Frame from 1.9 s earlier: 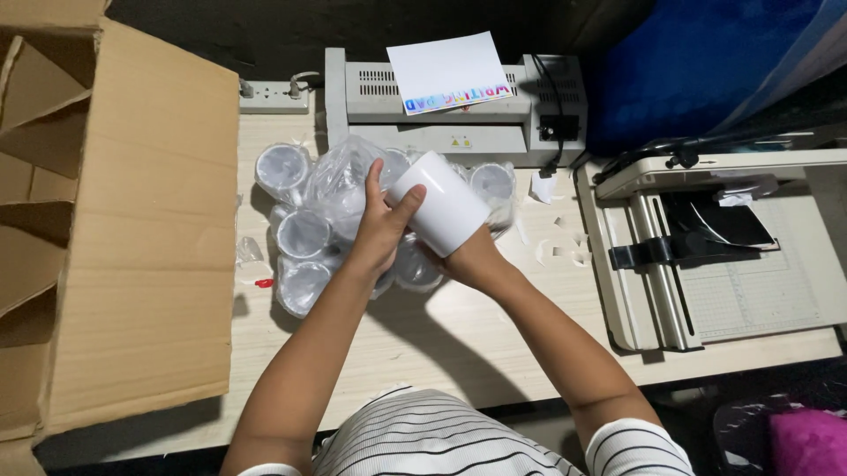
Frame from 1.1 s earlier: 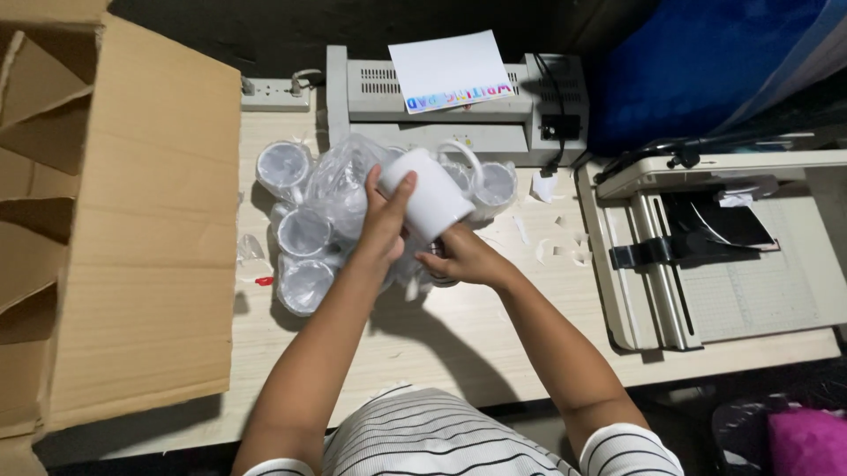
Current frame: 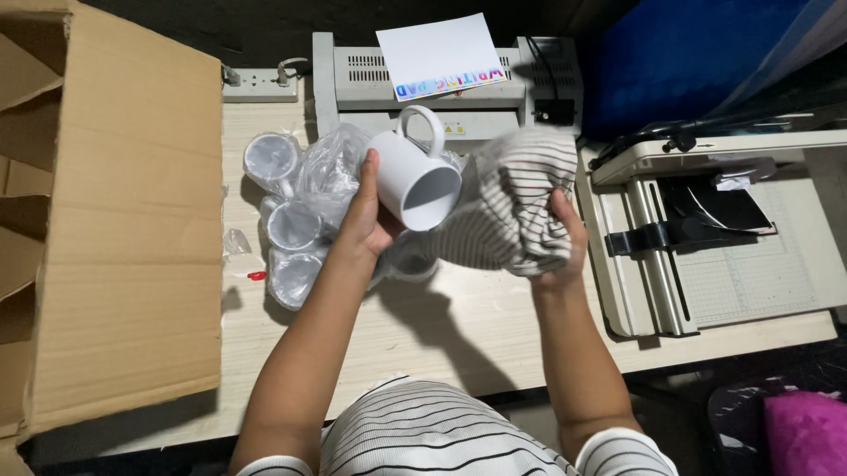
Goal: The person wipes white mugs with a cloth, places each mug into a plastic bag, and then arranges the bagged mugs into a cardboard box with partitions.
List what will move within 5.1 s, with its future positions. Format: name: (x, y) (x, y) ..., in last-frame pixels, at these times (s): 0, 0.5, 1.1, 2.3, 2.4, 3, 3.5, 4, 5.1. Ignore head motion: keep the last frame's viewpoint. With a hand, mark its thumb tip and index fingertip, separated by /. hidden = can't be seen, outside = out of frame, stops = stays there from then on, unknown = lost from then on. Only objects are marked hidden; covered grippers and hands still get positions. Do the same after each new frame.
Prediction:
white ceramic mug: (412, 180) (413, 182) (447, 199) (444, 203) (446, 201) (430, 196) (433, 191) (443, 198) (461, 209)
striped cloth: (510, 209) (450, 220) (426, 276) (488, 240) (440, 265) (445, 273) (476, 212) (479, 242) (505, 227)
left hand: (366, 153)/(396, 160) (384, 163)/(390, 156) (420, 192)/(390, 147) (433, 201)/(390, 163) (429, 201)/(396, 161) (413, 197)/(412, 180) (440, 209)/(427, 186) (464, 225)/(424, 179) (473, 240)/(429, 182)
right hand: (552, 190)/(524, 177) (403, 271)/(416, 210) (527, 188)/(460, 168) (424, 253)/(429, 210) (470, 228)/(441, 197) (494, 193)/(444, 200) (483, 249)/(461, 250) (484, 218)/(474, 201) (504, 233)/(478, 235)

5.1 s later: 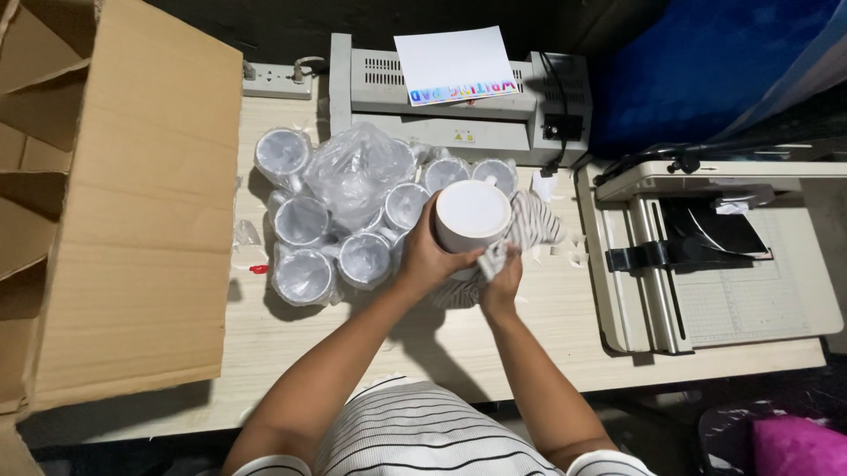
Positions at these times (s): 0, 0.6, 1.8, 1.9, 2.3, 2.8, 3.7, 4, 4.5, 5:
white ceramic mug: (471, 218) (464, 244) (470, 249) (469, 246) (473, 204) (480, 242) (449, 264) (463, 241) (441, 204) (466, 221)
striped cloth: (513, 238) (521, 249) (491, 288) (486, 291) (488, 246) (520, 267) (486, 237) (519, 244) (531, 220) (509, 247)
left hand: (484, 250)/(443, 189) (446, 249)/(459, 210) (448, 263)/(457, 201) (452, 261)/(451, 200) (470, 239)/(439, 206) (432, 212)/(449, 220) (429, 213)/(429, 213) (424, 217)/(439, 235) (406, 224)/(421, 219) (401, 212)/(414, 228)
right hand: (512, 245)/(485, 245) (534, 208)/(517, 209) (504, 219)/(488, 206) (504, 219)/(488, 208) (507, 219)/(500, 203) (500, 209)/(483, 197) (480, 249)/(475, 242) (562, 196)/(535, 186) (587, 224)/(551, 198) (431, 281)/(440, 244)

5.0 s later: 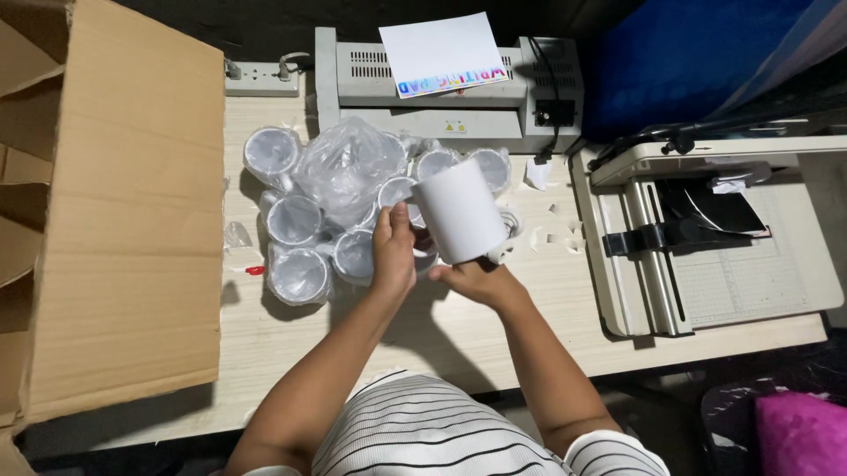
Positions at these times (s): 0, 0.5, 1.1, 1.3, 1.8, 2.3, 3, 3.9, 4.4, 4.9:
white ceramic mug: (459, 212) (455, 201) (449, 210) (448, 216) (459, 211) (455, 212) (443, 204) (446, 217) (427, 219) (427, 207)
striped cloth: (504, 235) (432, 274) (415, 281) (497, 244) (464, 262) (433, 271) (479, 215) (474, 261) (479, 227) (477, 240)
left hand: (393, 204)/(407, 221) (408, 205)/(420, 201) (419, 214)/(414, 175) (414, 207)/(395, 173) (403, 199)/(395, 171) (412, 221)/(402, 169) (443, 241)/(398, 186) (406, 222)/(421, 199) (382, 198)/(421, 199) (389, 207)/(419, 200)
right hand: (427, 273)/(434, 236) (528, 224)/(452, 194) (511, 237)/(443, 198) (448, 274)/(433, 220) (477, 252)/(444, 220) (525, 201)/(457, 185) (458, 250)/(449, 248) (493, 198)/(465, 195) (492, 207)/(482, 214) (510, 205)/(494, 208)

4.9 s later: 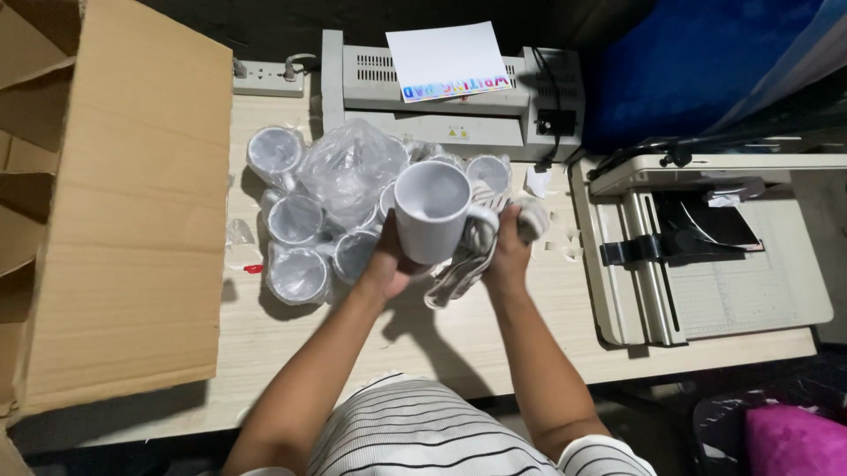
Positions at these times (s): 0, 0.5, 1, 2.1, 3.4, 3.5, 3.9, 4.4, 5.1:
white ceramic mug: (431, 212) (422, 203) (419, 210) (441, 219) (469, 225) (441, 237) (431, 231) (425, 220) (420, 215)
striped cloth: (479, 246) (485, 217) (477, 230) (455, 275) stops
clear plastic bag: (349, 169) (349, 169) (349, 169) (349, 169) (411, 191) (408, 199) (404, 203) (390, 203) (388, 209)
left hand: (394, 210)/(423, 204) (433, 221)/(419, 198) (427, 210)/(413, 200) (452, 257)/(397, 198) (400, 243)/(394, 238) (388, 254)/(394, 230) (374, 250)/(395, 210) (377, 250)/(387, 201) (372, 218)/(374, 219)
right hand: (513, 212)/(497, 214) (457, 231)/(458, 219) (454, 241)/(452, 230) (476, 248)/(478, 237) (465, 201)/(465, 196) (443, 209)/(445, 203) (446, 198)/(442, 202) (448, 188)/(446, 198) (447, 189)/(445, 189)

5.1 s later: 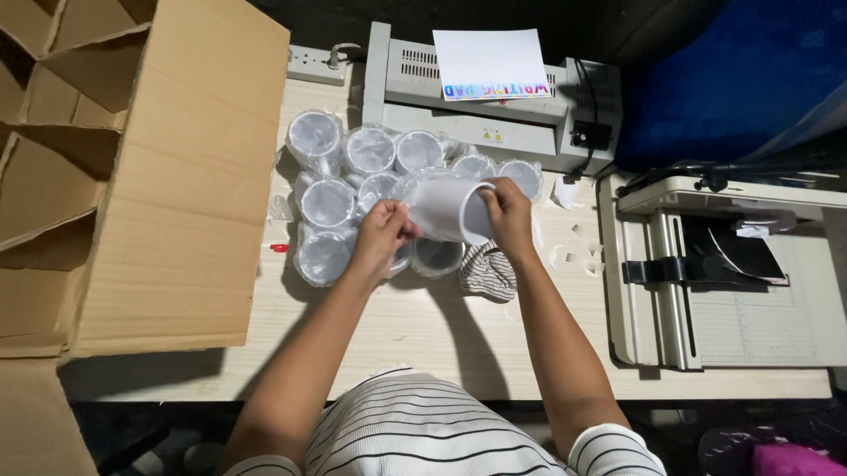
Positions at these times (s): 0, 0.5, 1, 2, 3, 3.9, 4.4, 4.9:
clear plastic bag: (421, 202) (415, 195) (437, 212) (453, 214) (463, 210) (467, 205) (468, 212) (454, 216)
left hand: (404, 209)/(407, 211) (394, 206)/(394, 205) (439, 235)/(442, 236) (462, 242)/(434, 165) (463, 239)/(439, 169) (454, 256)/(455, 187) (454, 249)/(443, 189) (445, 245)/(452, 203)
right hand: (483, 189)/(481, 188) (462, 184)/(469, 187) (456, 183)/(467, 195) (477, 199)/(484, 189) (452, 161)/(459, 149) (460, 154)/(457, 157) (477, 177)/(470, 175) (474, 255)/(480, 220)

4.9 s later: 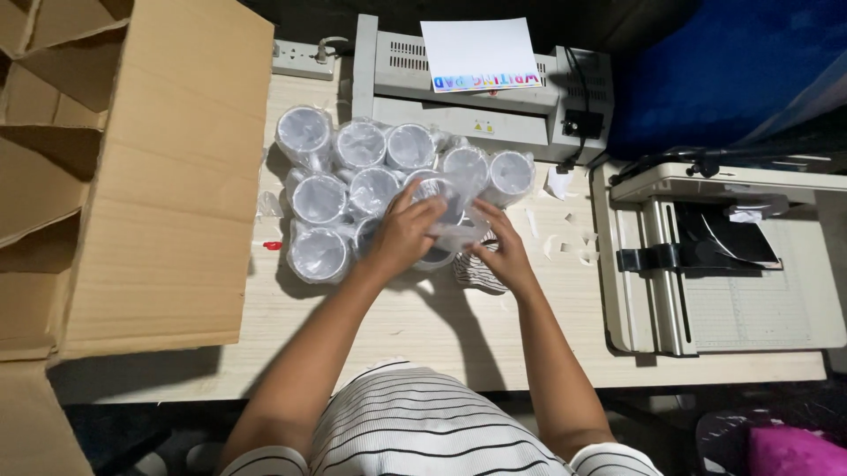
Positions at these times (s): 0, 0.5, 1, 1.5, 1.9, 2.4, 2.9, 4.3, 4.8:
white ceramic mug: (434, 205) (427, 207) (427, 209) (436, 207) (425, 210) (429, 224) (439, 210) outside outside
clear plastic bag: (445, 212) (430, 206) (427, 208) (436, 207) (424, 210) (429, 224) (439, 210) outside outside
left hand: (437, 241)/(441, 199) (441, 228)/(440, 219) (431, 198)/(429, 189) (437, 212)/(437, 189) (565, 378)/(587, 345) (407, 222)/(399, 200) (417, 223)/(413, 190) outside outside
right hand: (465, 250)/(471, 215) (447, 213)/(440, 204) (435, 209)/(440, 193) (420, 244)/(424, 221) (413, 244)/(423, 234) (442, 218)/(452, 198) (446, 202)/(462, 198) outside outside

